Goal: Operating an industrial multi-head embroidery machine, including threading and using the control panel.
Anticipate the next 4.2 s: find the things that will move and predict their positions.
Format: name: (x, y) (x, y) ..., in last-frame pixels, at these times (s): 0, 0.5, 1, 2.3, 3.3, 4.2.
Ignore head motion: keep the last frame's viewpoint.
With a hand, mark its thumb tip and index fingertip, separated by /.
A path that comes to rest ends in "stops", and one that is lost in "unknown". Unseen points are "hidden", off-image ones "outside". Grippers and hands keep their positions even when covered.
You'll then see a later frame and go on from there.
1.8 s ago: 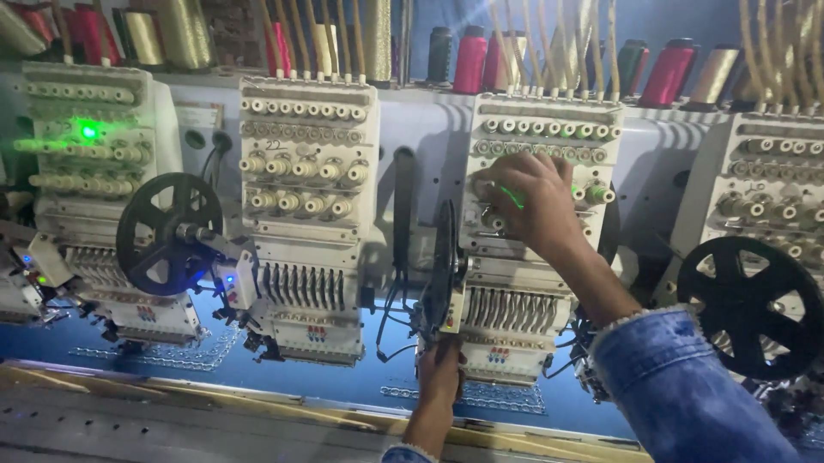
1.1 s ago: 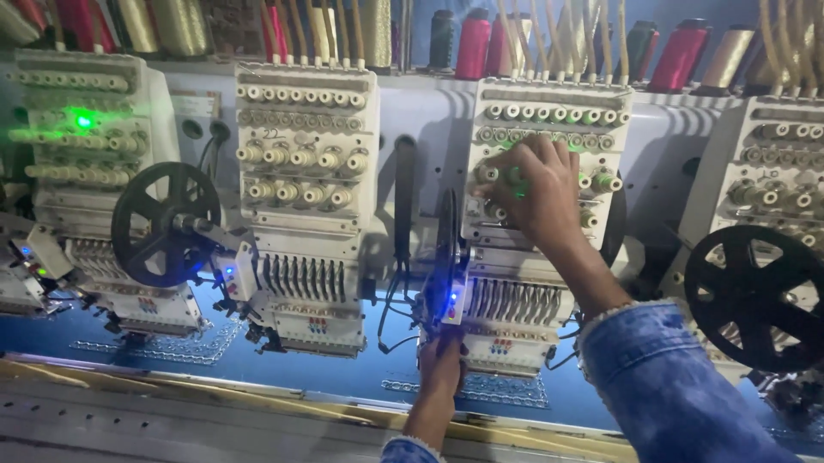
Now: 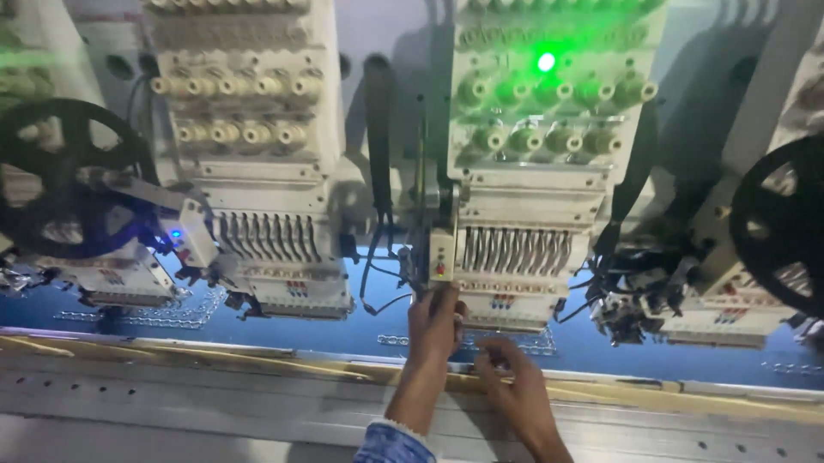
left hand: (455, 282)/(464, 292) (461, 276)/(461, 292) (463, 281)/(463, 302) (443, 274)/(447, 287) (456, 287)/(463, 307) (458, 284)/(463, 321)
right hand: (484, 354)/(479, 344) (458, 325)/(450, 297) (463, 330)/(455, 300) (474, 98)/(465, 74) (472, 101)/(479, 78) (465, 107)/(486, 82)

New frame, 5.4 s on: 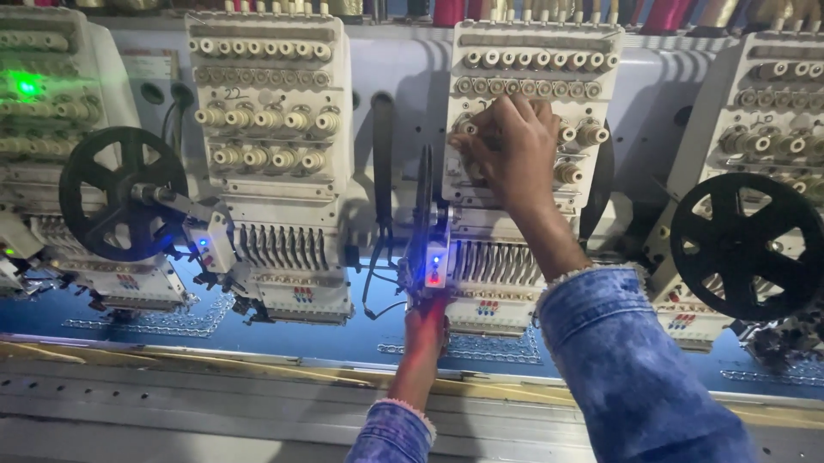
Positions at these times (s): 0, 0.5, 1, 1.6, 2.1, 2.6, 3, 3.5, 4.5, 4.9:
thin embroidery thread: hidden hidden hidden hidden hidden hidden hidden (435, 343) (426, 378) (433, 349)
left hand: (449, 285)/(452, 314) (450, 288)/(451, 315) (444, 286)/(453, 295) (454, 293)/(446, 284) (447, 293)/(446, 315) (443, 292)/(446, 309) (443, 300)/(438, 299) (421, 344)/(427, 343) (423, 365)/(427, 368) (424, 352)/(421, 356)
right hand: (457, 139)/(479, 123) (462, 136)/(469, 122) (464, 145)/(464, 121) (457, 138)/(470, 123) (474, 63)/(484, 34) (460, 65)/(474, 53) (479, 127)/(483, 105) (447, 343)/(449, 347) (445, 396)/(434, 399) (438, 355)/(434, 359)

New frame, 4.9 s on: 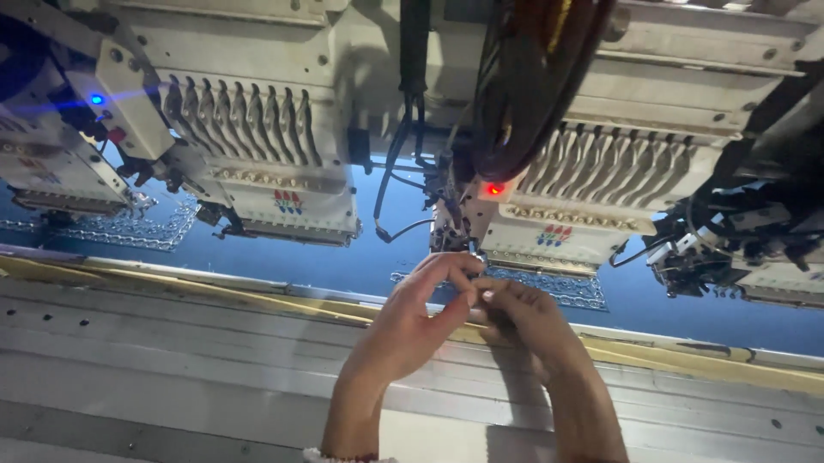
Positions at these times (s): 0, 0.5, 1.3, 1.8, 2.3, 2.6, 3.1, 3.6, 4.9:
thin embroidery thread: (479, 288) (485, 296) (492, 304) (479, 297) (465, 314) (472, 299) (483, 296) (476, 302) (465, 279)
left hand: (472, 296)/(468, 302) (470, 307)/(473, 301) (478, 311)/(488, 326) (482, 303)/(482, 300) (461, 309)/(467, 299) (462, 299)/(465, 289) (481, 283)/(485, 331) (461, 305)/(472, 303) (441, 269)/(446, 292)
right hand: (481, 294)/(474, 299) (507, 279)/(493, 276) (504, 281)/(496, 286) (491, 353)/(490, 307) (477, 321)/(467, 323) (485, 302)/(477, 297) (485, 306)/(478, 302) (484, 307)/(479, 301) (487, 285)/(491, 285)

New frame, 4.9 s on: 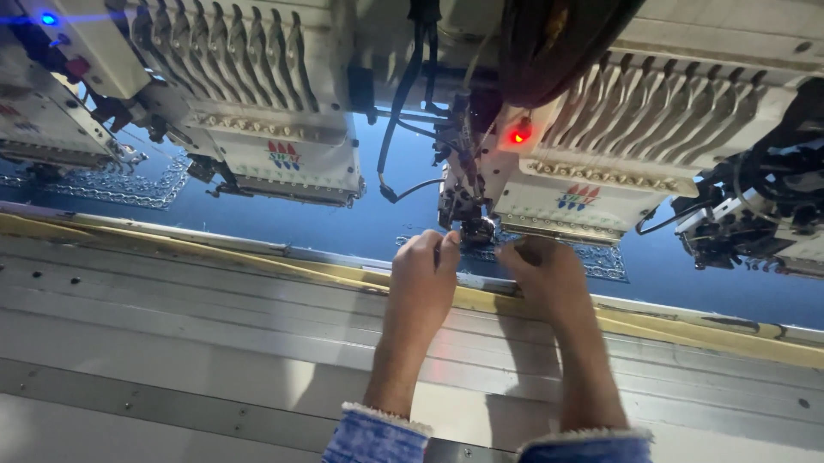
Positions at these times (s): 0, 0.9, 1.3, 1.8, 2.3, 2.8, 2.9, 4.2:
thin embroidery thread: (478, 244) (484, 263) (481, 263) (478, 245) (479, 240) stops
left hand: (452, 232)/(456, 258) (470, 259)/(478, 265) (465, 264)/(476, 268) (442, 229)/(453, 261) (447, 229)/(454, 261) stops
right hand: (501, 252)/(504, 252) (485, 266)/(488, 274) (486, 272)/(487, 276) (499, 254)/(504, 256) (509, 243)/(514, 247) (509, 242)/(514, 247) (508, 244)/(512, 247) (512, 238)/(515, 243)

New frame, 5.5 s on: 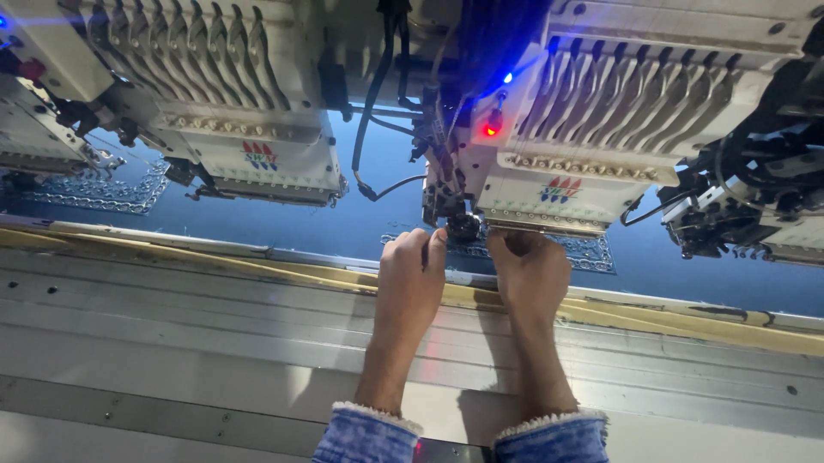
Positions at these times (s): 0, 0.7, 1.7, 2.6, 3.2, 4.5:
thin embroidery thread: (467, 235) (469, 236) (483, 231) (485, 232) (465, 232) (474, 264)
left hand: (436, 230)/(440, 256) (444, 234)/(442, 242) (466, 253)/(471, 224) (473, 232)/(475, 234) (428, 233)/(427, 222) (465, 286)/(463, 286)
right hand: (498, 232)/(500, 240) (502, 232)/(503, 240) (489, 235)/(499, 240) (492, 234)/(499, 240) (498, 244)/(495, 234) (510, 252)/(485, 235)

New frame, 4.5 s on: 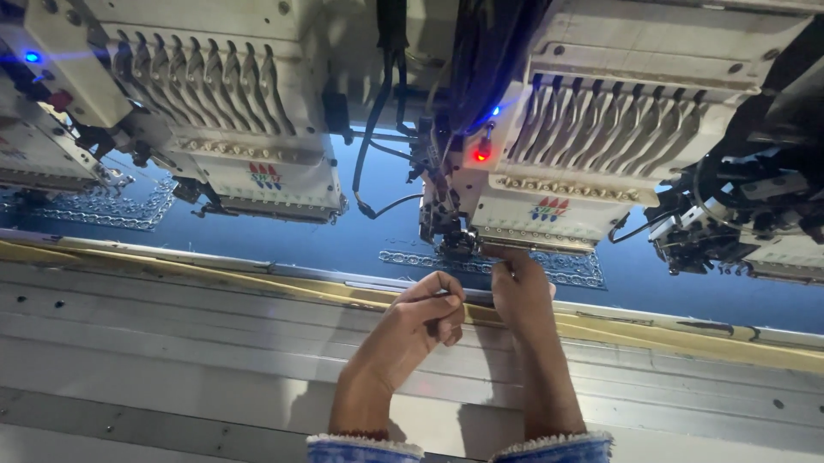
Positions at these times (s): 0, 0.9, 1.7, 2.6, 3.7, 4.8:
left hand: (460, 301)/(457, 301) (471, 326)/(474, 324) (462, 234)/(465, 243) (492, 116)/(486, 151) (495, 128)/(487, 166) unknown
right hand: (504, 269)/(480, 252) (502, 234)/(490, 235) (638, 28)/(631, 32) outside outside unknown

